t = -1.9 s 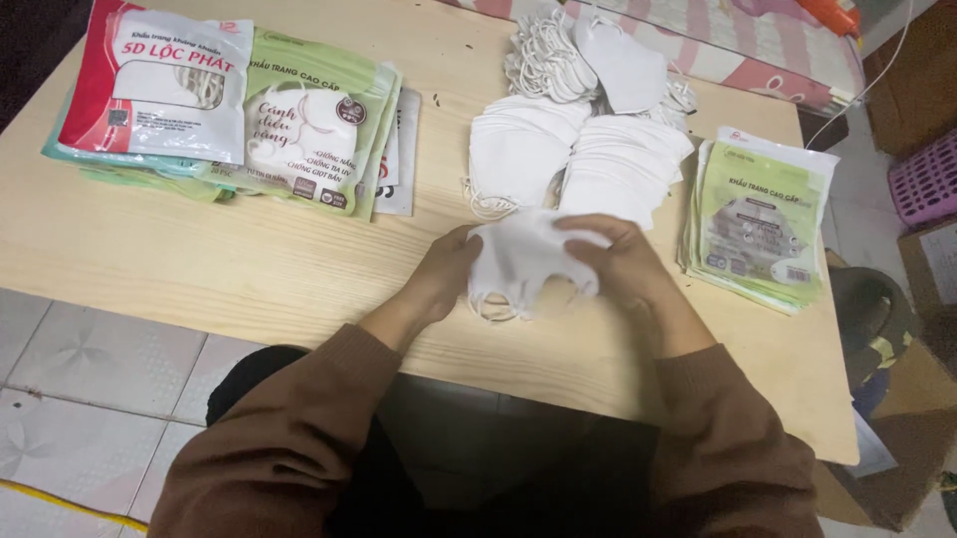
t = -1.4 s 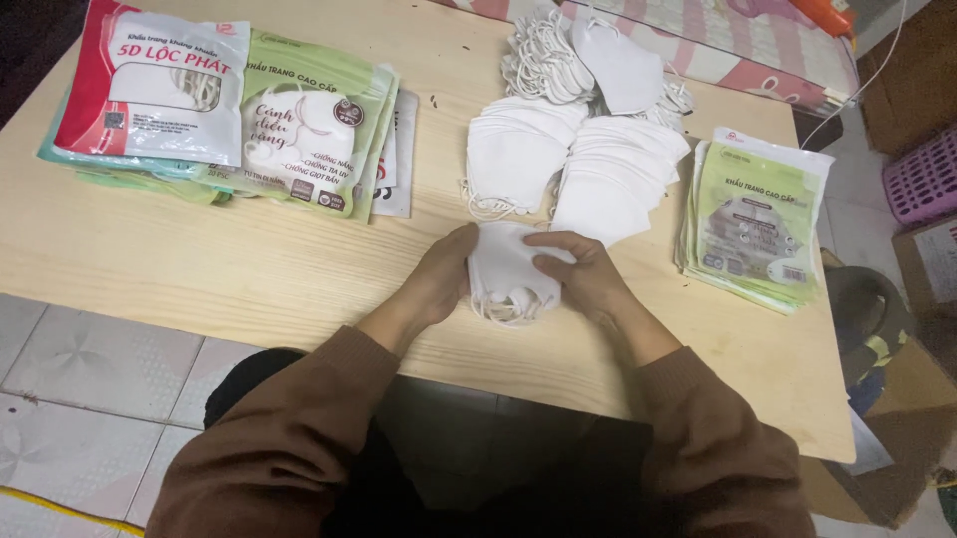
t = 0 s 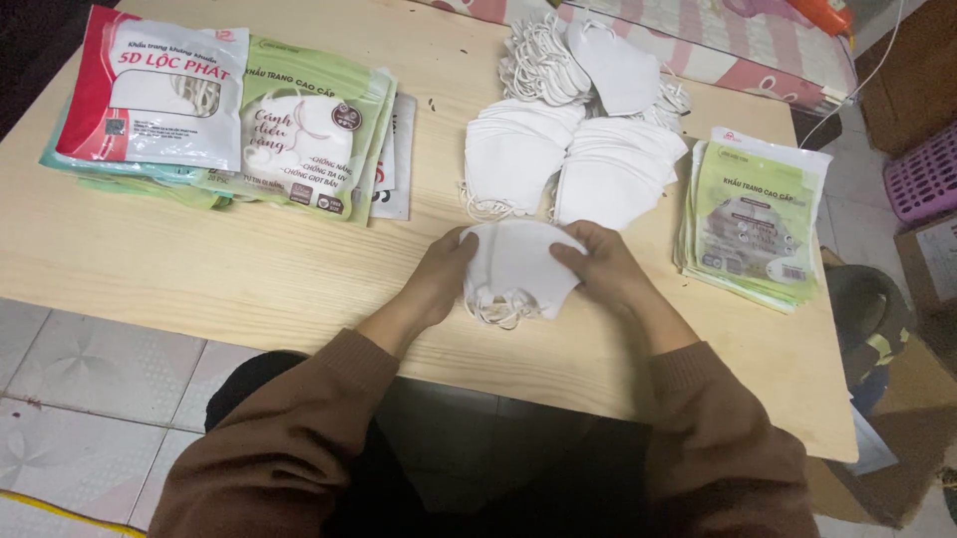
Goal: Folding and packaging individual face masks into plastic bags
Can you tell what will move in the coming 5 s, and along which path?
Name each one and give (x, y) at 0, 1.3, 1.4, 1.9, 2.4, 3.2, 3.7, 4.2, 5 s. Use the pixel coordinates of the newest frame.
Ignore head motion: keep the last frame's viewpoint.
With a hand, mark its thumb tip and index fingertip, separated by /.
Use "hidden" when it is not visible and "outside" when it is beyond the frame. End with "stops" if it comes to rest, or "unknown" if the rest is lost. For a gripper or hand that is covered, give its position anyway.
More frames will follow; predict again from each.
small stack of white face masks: (508, 272) (514, 285) (514, 284) (508, 280) (504, 277) (502, 292) (509, 289) stops
white face mask: hidden (592, 202) (591, 201) (624, 176) (510, 268) hidden hidden hidden hidden
small bunch of white face masks: hidden hidden hidden hidden (505, 171) (493, 168) (582, 210) hidden hidden
left hand: (481, 233)/(489, 225) (484, 258)/(506, 254) (486, 259)/(508, 255) (483, 254)/(502, 245) (483, 236)/(491, 238) (489, 251)/(496, 252) (498, 248)/(502, 245) (492, 245)/(504, 243) (491, 240)/(503, 245)
right hand: (552, 248)/(552, 246) (627, 205)/(637, 192) (629, 206)/(640, 189) (665, 172)/(682, 164) (536, 254)/(542, 243) (506, 170)/(516, 149) (598, 214)/(619, 179) (600, 217)/(610, 202) (618, 202)/(622, 203)

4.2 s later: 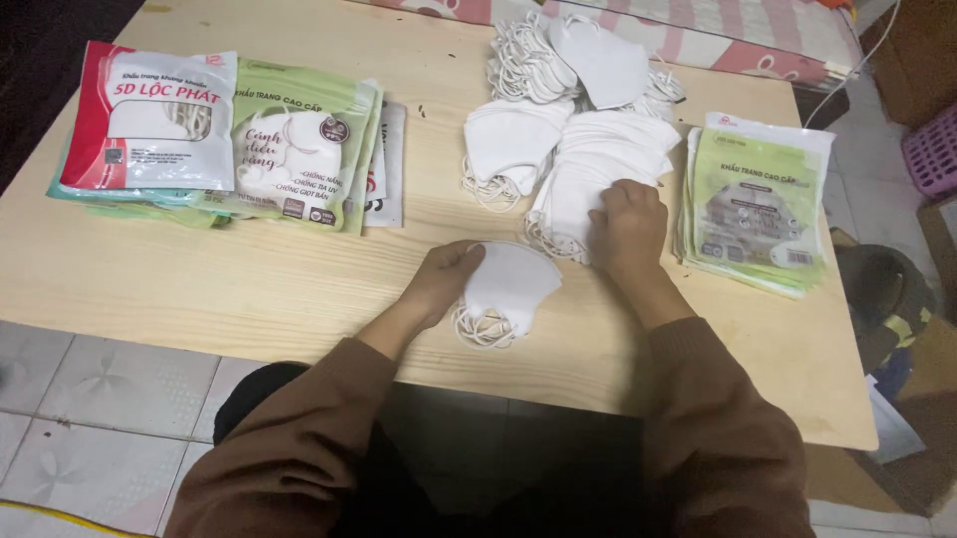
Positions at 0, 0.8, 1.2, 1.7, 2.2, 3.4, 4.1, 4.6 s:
white face mask: (576, 209) (579, 214) (582, 213) (532, 269) (518, 278) hidden hidden hidden
white face mask: hidden hidden hidden hidden (584, 199) (575, 201) (517, 272) hidden
right hand: (597, 212)/(606, 197) (613, 196)/(617, 197) (620, 194)/(620, 198) (545, 238)/(544, 234) (533, 251)/(530, 245) (622, 179)/(626, 174) (567, 220)/(569, 215) (600, 209)/(610, 198)

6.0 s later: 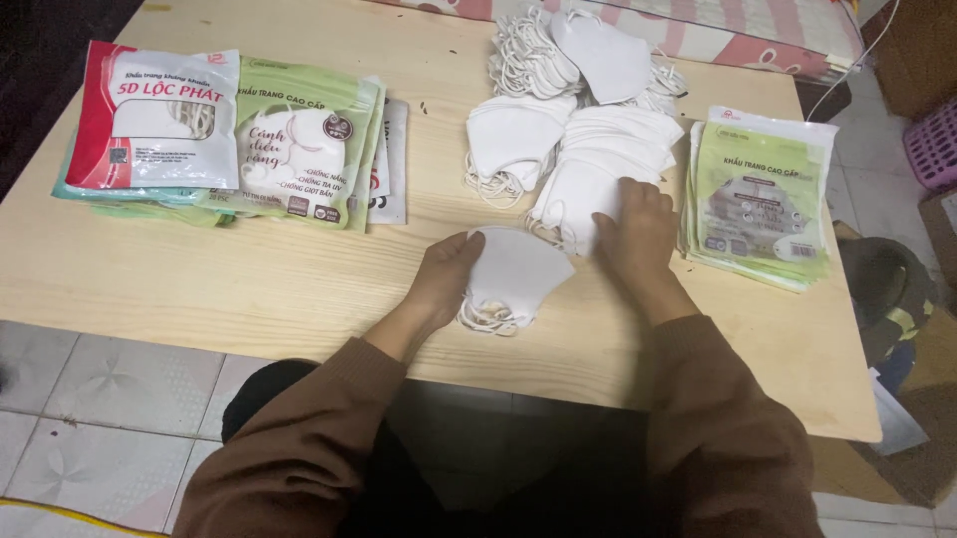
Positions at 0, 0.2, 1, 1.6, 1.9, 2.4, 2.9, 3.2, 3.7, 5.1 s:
white face mask: (579, 205) (577, 204) (534, 257) (525, 260) (537, 236) (519, 268) hidden hidden hidden hidden
white face mask: hidden hidden hidden hidden hidden (575, 202) (575, 202) (566, 208) (579, 197) (523, 262)
right hand: (602, 217)/(623, 184) (606, 210)/(620, 188) (553, 234)/(557, 222) (542, 245)/(542, 235) (564, 219)/(563, 210) (538, 248)/(536, 238) (605, 217)/(624, 180) (594, 224)/(607, 201) (619, 188)/(626, 179) (550, 246)/(548, 234)

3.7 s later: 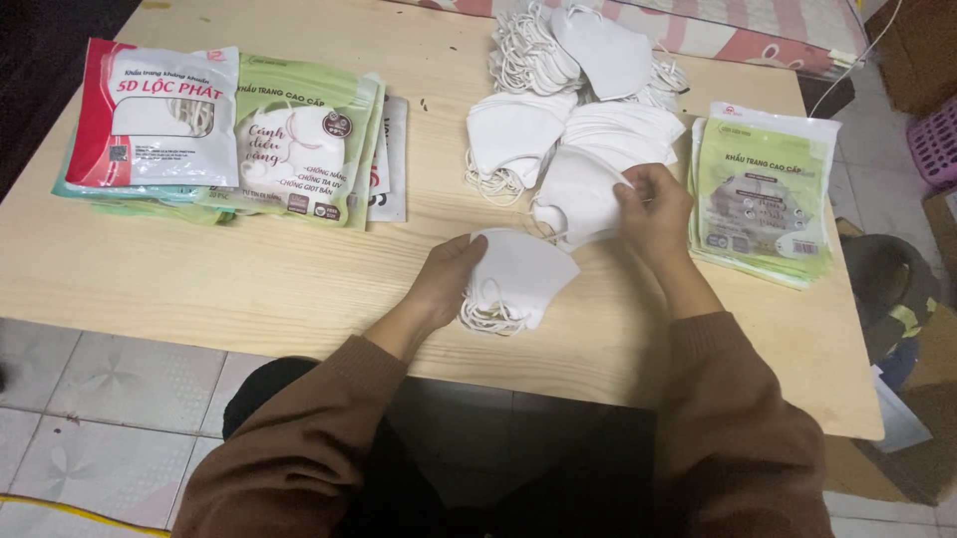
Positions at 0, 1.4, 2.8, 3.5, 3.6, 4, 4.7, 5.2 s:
white face mask: (580, 196) (523, 261) hidden hidden hidden hidden hidden hidden
white face mask: hidden (576, 195) (570, 208) (519, 268) (519, 268) hidden hidden hidden
left hand: (487, 239)/(495, 239) (483, 236)/(493, 237) (484, 255)/(481, 210) (492, 242)/(499, 248) (489, 244)/(498, 247) (493, 249)/(491, 249) (490, 241)/(497, 233) (481, 238)/(493, 232)
right hand: (620, 186)/(627, 177) (551, 245)/(549, 233) (590, 233)/(612, 197) (542, 252)/(540, 243) (542, 248)/(544, 239) (610, 203)/(638, 162) (628, 187)/(643, 177) (629, 198)/(632, 185)

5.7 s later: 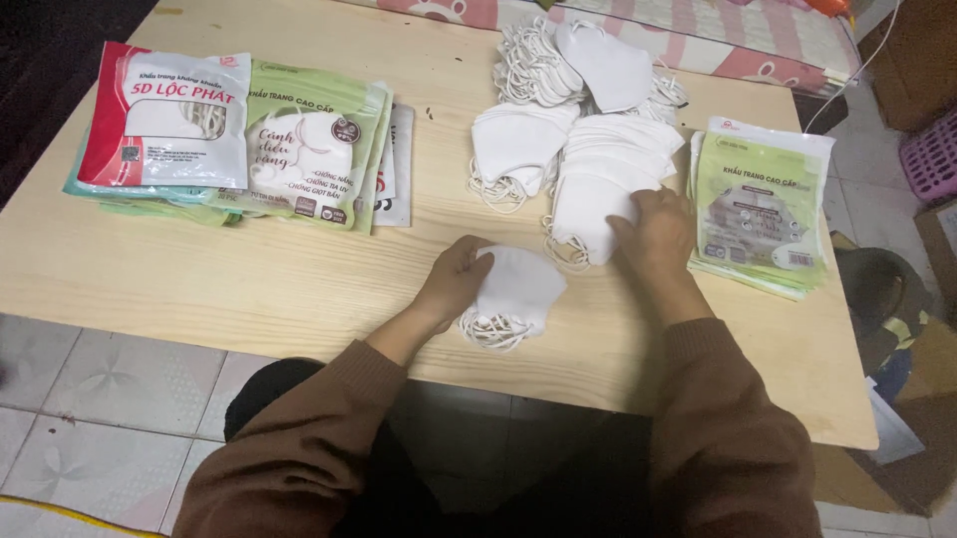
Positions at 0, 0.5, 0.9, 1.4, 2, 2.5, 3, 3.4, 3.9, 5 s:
white face mask: (589, 214) (597, 208) (547, 268) (525, 284) hidden hidden hidden hidden hidden hidden
white face mask: hidden hidden hidden (594, 211) (589, 218) (615, 195) (547, 258) (545, 260) (561, 243) (578, 253)
right hand: (621, 215)/(636, 197) (618, 205)/(629, 197) (567, 261)/(571, 254) (547, 261)/(550, 253) (624, 224)/(636, 211) (658, 207)/(671, 195) (577, 254)/(577, 244) (575, 257)/(571, 248) (602, 245)/(599, 231) (608, 235)/(610, 224)

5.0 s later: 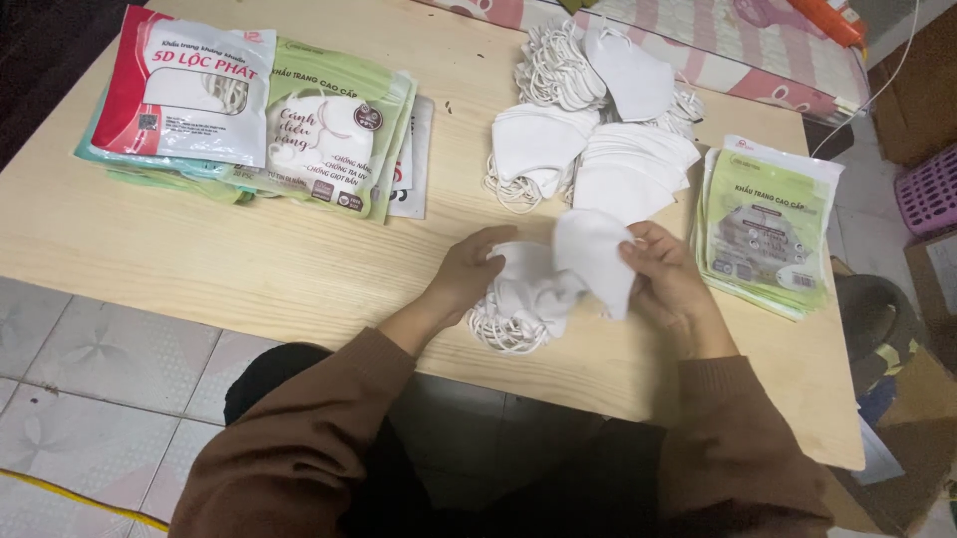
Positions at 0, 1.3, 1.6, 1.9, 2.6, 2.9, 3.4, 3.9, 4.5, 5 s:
small stack of white face masks: (523, 293) (534, 309) (538, 311) (540, 312) (546, 307) (532, 306) (538, 305) (545, 304) (537, 307) (536, 309)
fanned pile of white face masks: (630, 172) (609, 204) (622, 201) stops
white face mask: hidden hidden (588, 239) (590, 240) (615, 235) (612, 261) (550, 293) hidden hidden hidden
white face mask: hidden hidden hidden hidden hidden hidden hidden (601, 233) (618, 222) (544, 301)
left hand: (506, 258)/(515, 231) (512, 268)/(523, 259) (514, 275)/(524, 267) (511, 274)/(520, 264) (511, 269)/(515, 247) (508, 262)/(516, 249) (508, 255)/(520, 246) (511, 263)/(519, 246) (505, 271)/(521, 262) (517, 265)/(520, 265)
right hand: (624, 243)/(627, 233) (591, 217)/(620, 177) (603, 246)/(622, 206) (607, 254)/(623, 223) (659, 220)/(652, 211) (648, 234)/(652, 221) (571, 271)/(570, 264) (611, 245)/(623, 218) (652, 223)/(656, 219) (556, 276)/(556, 270)

